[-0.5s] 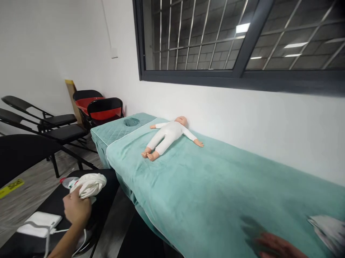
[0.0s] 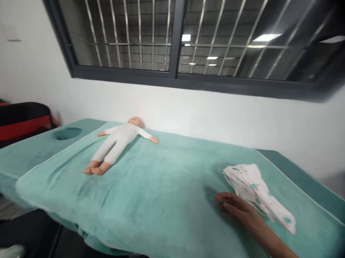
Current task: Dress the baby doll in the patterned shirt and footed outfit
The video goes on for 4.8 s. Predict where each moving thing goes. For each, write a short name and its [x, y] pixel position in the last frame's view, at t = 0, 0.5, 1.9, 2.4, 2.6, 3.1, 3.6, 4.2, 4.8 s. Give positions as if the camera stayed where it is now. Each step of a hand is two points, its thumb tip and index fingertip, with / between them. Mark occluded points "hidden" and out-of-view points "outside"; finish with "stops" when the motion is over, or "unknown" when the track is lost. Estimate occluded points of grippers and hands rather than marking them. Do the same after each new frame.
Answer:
white baby shirt with teal pattern: [247, 183] [247, 183] [214, 140] [230, 146] [203, 186] [173, 187] [173, 187] [170, 167] [165, 188]
white footed pants with teal pattern: [272, 208] hidden hidden [262, 202] stops
right hand: [227, 201]/[220, 197] [260, 185]/[260, 179] [246, 112]/[240, 117] [264, 112]/[263, 111] [230, 163]/[234, 167] [204, 187]/[202, 180] [204, 178]/[202, 167] [202, 156]/[189, 151] [217, 168]/[211, 167]

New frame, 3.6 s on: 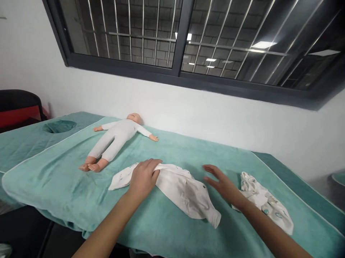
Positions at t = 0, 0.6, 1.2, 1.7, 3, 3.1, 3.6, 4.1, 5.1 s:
white baby shirt with teal pattern: [175, 186] [177, 167] [171, 189] [177, 193] [172, 159] stops
left hand: [154, 169]/[161, 163] [132, 151]/[143, 149] [136, 153]/[142, 146] [138, 152]/[137, 151] [161, 148]/[164, 139] [161, 147]/[165, 137] [164, 149]/[162, 144] [168, 152]/[169, 149] [139, 148]/[137, 146]
right hand: [205, 178]/[203, 167] [208, 156]/[194, 151] [221, 169]/[214, 168] [212, 162]/[215, 170] [178, 151]/[183, 141] [180, 150]/[185, 139] [177, 151]/[182, 146] [178, 150]/[182, 144] [161, 151]/[161, 146]

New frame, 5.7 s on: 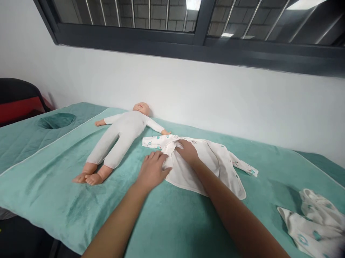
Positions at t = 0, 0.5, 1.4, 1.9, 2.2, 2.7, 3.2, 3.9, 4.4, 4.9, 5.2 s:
left hand: [167, 164]/[167, 157] [163, 156]/[163, 155] [153, 163]/[163, 156] [166, 186]/[179, 182] [165, 185]/[174, 182] [166, 182]/[168, 186] [166, 178]/[167, 184] [161, 177]/[165, 183] [114, 150]/[117, 141] [110, 130]/[118, 130] [110, 134]/[116, 130]
right hand: [178, 147]/[177, 141] [178, 137]/[179, 135] [173, 145]/[170, 138] [202, 161]/[208, 153] [215, 189]/[215, 174] [232, 199]/[227, 195] [247, 167]/[247, 165] [233, 165]/[231, 159] [202, 148]/[199, 144] [136, 111]/[136, 116] [136, 109]/[134, 114]

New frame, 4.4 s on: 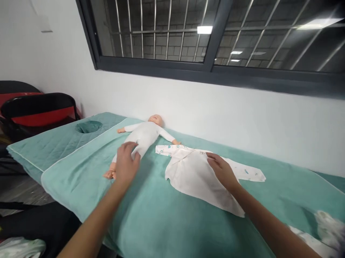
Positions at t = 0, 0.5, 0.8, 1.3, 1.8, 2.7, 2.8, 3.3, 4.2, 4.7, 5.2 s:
baby doll with white cloth body: [143, 135] [145, 136] [145, 135] [198, 152] [212, 169] [215, 172] [215, 172] [212, 173] [207, 167] [213, 169] [203, 168]
white baby shirt with teal pattern: [198, 176] [198, 176] [198, 176] [198, 176] [198, 176] [185, 178] [184, 176] [183, 175] [181, 168] [195, 171] [188, 171]
left hand: [137, 154]/[139, 147] [132, 138]/[137, 138] [133, 140]/[136, 137] [190, 172]/[182, 151] [202, 176]/[200, 168] [174, 154]/[174, 153] [171, 150]/[171, 153] [184, 153]/[183, 157] [192, 150]/[189, 152] [221, 148]/[218, 151] [225, 151]/[224, 148]
right hand: [209, 159]/[207, 155] [152, 122]/[151, 127] [153, 121]/[150, 125] [198, 124]/[194, 129] [215, 145]/[220, 144] [186, 148]/[185, 145] [184, 150]/[186, 149] [196, 149]/[195, 147] [217, 162]/[223, 161] unknown

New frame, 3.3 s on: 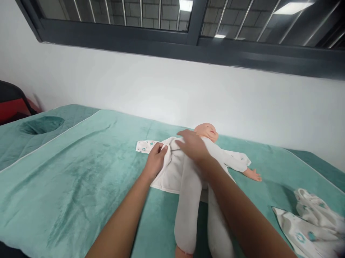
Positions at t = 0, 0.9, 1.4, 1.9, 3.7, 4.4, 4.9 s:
baby doll with white cloth body: [201, 165] [194, 158] [201, 165] [189, 161] hidden [186, 163] [186, 163]
white baby shirt with teal pattern: [170, 169] [168, 163] [184, 167] [177, 165] [213, 173] [187, 166] [185, 167]
left hand: [169, 147]/[168, 152] [178, 143]/[174, 145] [212, 140]/[208, 144] [215, 140]/[214, 137] unknown
right hand: [182, 140]/[182, 138] [206, 152]/[211, 150] unknown

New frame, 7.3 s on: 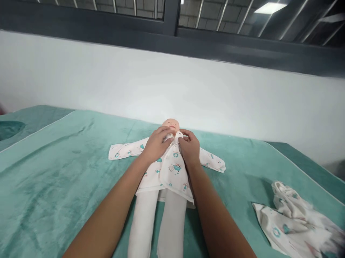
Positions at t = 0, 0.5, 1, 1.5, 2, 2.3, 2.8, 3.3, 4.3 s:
white footed pants with teal pattern: [295, 221] [295, 221] [261, 242] outside outside outside outside outside outside
left hand: [172, 137]/[176, 132] [189, 203]/[191, 186] outside outside outside outside outside unknown
right hand: [180, 137]/[180, 130] [225, 205]/[222, 189] [283, 229]/[275, 227] outside unknown

